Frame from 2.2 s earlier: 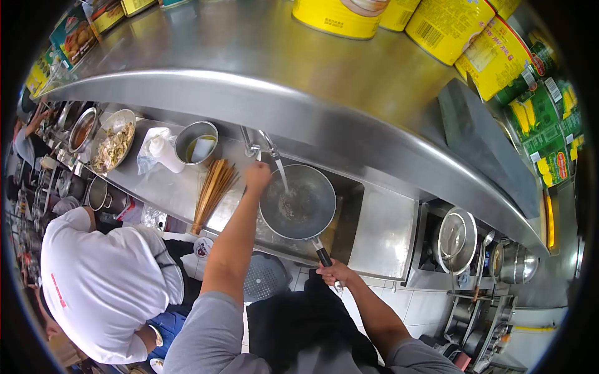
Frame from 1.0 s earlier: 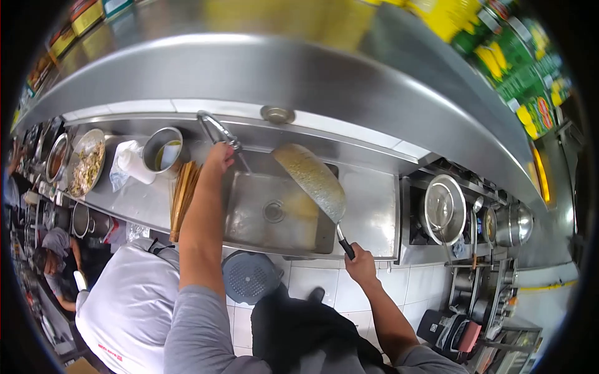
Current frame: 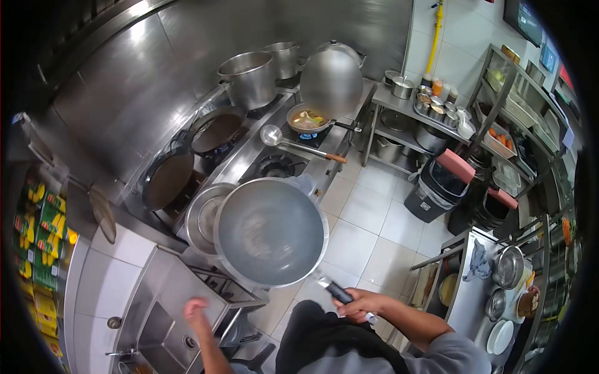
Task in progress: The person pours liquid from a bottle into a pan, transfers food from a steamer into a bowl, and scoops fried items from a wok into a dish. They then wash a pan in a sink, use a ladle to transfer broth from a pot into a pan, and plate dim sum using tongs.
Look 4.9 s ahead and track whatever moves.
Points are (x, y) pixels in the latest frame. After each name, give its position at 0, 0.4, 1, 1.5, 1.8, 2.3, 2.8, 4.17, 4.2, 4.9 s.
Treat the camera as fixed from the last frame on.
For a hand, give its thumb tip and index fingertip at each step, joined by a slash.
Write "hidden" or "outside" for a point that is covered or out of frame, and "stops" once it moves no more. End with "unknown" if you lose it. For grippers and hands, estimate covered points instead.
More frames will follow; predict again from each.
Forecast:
gray frying pan with black handle: (271, 233) (395, 171) (389, 107) (319, 83) (305, 76) (307, 69) (304, 61) (308, 56) (307, 56) (302, 57)
steel ladle with wooden handle: (298, 145) (298, 145) (293, 147) (264, 86) (236, 73) (235, 72) (240, 76) (274, 74) (270, 71) (244, 76)
left hand: (203, 308)/(205, 308) (335, 197)/(336, 197) (318, 138)/(319, 141) (285, 68)/(289, 70) (259, 63)/(256, 65) (254, 59)/(253, 63) (253, 57)/(254, 57) (297, 62)/(292, 51) (292, 59)/(287, 49) (257, 56)/(258, 56)
right hand: (338, 314)/(343, 306) (407, 238)/(412, 236) (409, 141)/(414, 141) (358, 100)/(359, 100) (342, 93)/(343, 92) (339, 88)/(341, 87) (330, 81)/(331, 81) (335, 77)/(338, 75) (335, 77)/(338, 75) (329, 77)/(331, 77)

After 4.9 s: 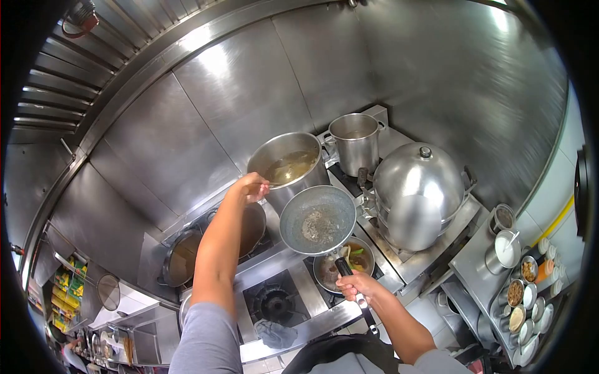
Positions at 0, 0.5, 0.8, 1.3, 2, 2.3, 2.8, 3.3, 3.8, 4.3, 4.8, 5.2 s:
gray frying pan with black handle: (318, 220) (309, 219) (309, 220) (318, 220) (317, 209) (317, 213) (309, 215) (308, 219) (312, 217) (318, 217) (304, 233) (274, 283)
steel ladle with wooden handle: (272, 183) (253, 186) (258, 220) (280, 241) (273, 184) (268, 184) (250, 193) (271, 247) (265, 182) (262, 182) (240, 220) (252, 306)
left hand: (267, 182)/(265, 184) (236, 191)/(233, 197) (234, 231)/(243, 229) (254, 284)/(257, 259) (268, 185)/(267, 187) (258, 180)/(257, 184) (226, 201)/(231, 204) (249, 273)/(256, 260) (251, 208)/(257, 199) (257, 180)/(256, 183) (214, 238)/(229, 232) (227, 333)/(233, 319)
right hand: (337, 283)/(345, 280) (331, 281)/(338, 277) (330, 281)/(337, 277) (338, 283)/(345, 279) (338, 275)/(346, 272) (336, 277)/(344, 274) (331, 277)/(337, 274) (329, 281)/(336, 277) (338, 282)/(344, 277) (342, 281)/(348, 276) (335, 297)/(341, 290) (303, 334)/(308, 329)

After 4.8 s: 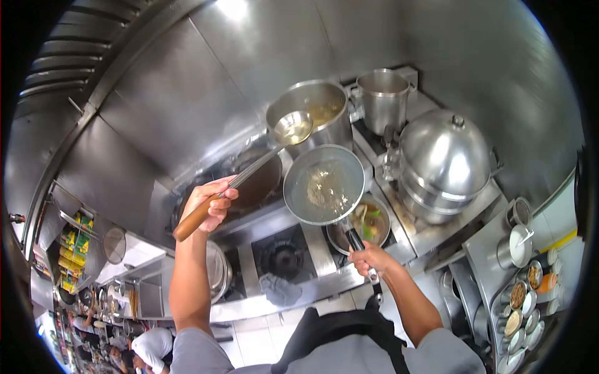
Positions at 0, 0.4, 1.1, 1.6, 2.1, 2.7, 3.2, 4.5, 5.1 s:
gray frying pan with black handle: (324, 185) (288, 236) (268, 257) (269, 257) (273, 258) (265, 278) stops
steel ladle with wooden handle: (255, 166) (252, 261) (238, 276) (247, 273) (253, 284) stops
gray-blue cloth: (280, 289) (280, 289) (280, 289) (280, 289) (256, 313) (222, 316) stops
left hand: (223, 183)/(241, 177) (230, 289)/(238, 274) (239, 310)/(234, 299) (254, 297)/(245, 289) (250, 319)/(242, 312) outside outside outside outside
right hand: (349, 259)/(356, 253) (308, 295)/(315, 290) (286, 309)/(291, 304) (289, 309)/(294, 305) (296, 305)/(302, 298) (251, 319)/(248, 315) (161, 338)/(154, 335) (111, 327)/(107, 321) outside

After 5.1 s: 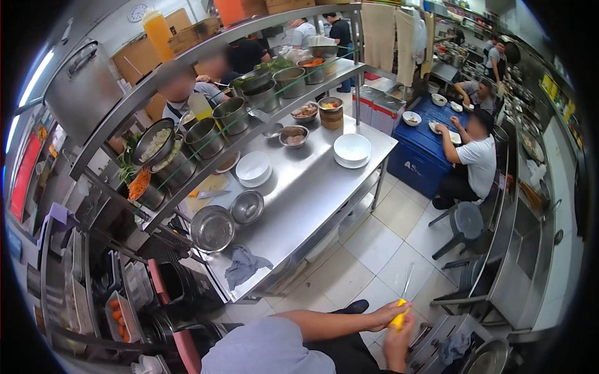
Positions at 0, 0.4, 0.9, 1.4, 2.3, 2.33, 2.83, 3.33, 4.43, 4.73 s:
yellow probe thermometer: (401, 310) (320, 292) (274, 259) stops
left hand: (406, 304)/(409, 306) (325, 300)/(319, 292) (278, 266)/(271, 262) (277, 266)/(272, 261) (278, 266)/(273, 261) (279, 266)/(273, 261) (278, 267)/(272, 262) (279, 266)/(274, 261) stops
right hand: (400, 325)/(409, 315) (357, 369)/(360, 366) (347, 372)/(350, 370) (342, 373)/(345, 370) outside outside outside outside outside outside

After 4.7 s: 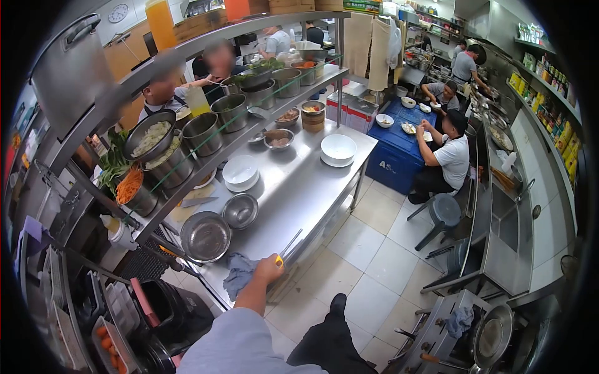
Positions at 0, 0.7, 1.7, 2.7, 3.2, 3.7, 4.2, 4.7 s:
right hand: outside (416, 349)/(408, 346) (432, 267)/(419, 273) (442, 259)/(427, 262) (436, 269)/(419, 270) (425, 263)/(416, 267) (424, 265)/(415, 268) (426, 263)/(412, 264)

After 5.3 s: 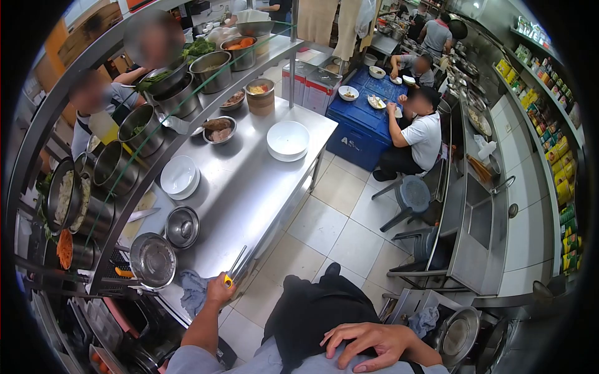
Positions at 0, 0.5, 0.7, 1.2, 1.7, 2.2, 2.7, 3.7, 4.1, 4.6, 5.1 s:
yellow probe thermometer: (228, 279) (228, 279) (228, 278) (229, 278) (228, 278) (229, 279) (227, 276) (254, 199) stops
left hand: (234, 285)/(227, 277) (233, 285)/(226, 275) (234, 285)/(226, 276) (233, 285)/(226, 276) (234, 285)/(226, 276) (234, 284)/(226, 277) (237, 281)/(226, 276) (263, 197)/(259, 198) (259, 202)/(255, 204) stops
right hand: (358, 373)/(344, 368) (357, 373)/(341, 366) (358, 373)/(343, 368) outside/(345, 370) outside/(344, 370) (359, 373)/(346, 368) (379, 314)/(370, 305) (421, 178)/(418, 176) (490, 114)/(489, 112) (509, 91)/(506, 71) (499, 103)/(495, 81)

